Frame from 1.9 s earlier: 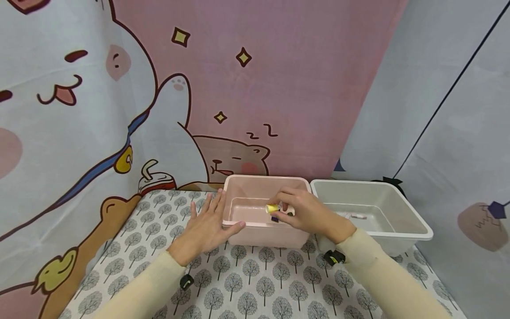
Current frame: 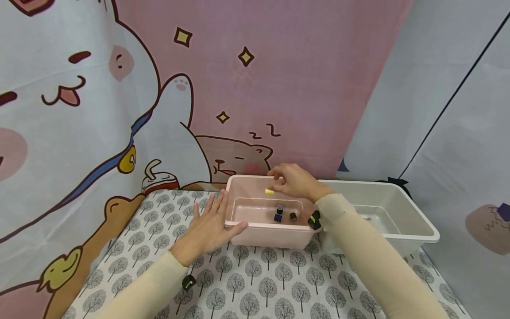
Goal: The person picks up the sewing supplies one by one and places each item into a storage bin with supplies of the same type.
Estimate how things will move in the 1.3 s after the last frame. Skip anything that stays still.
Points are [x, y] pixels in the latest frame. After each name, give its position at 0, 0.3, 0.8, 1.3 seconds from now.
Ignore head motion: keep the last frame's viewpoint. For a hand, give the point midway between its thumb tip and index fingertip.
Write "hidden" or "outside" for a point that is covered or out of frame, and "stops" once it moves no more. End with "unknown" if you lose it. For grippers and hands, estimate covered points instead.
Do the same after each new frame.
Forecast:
yellow thread spool: [269, 191] [270, 209] stops
right hand: [273, 183] [273, 184] [275, 186] [281, 193]

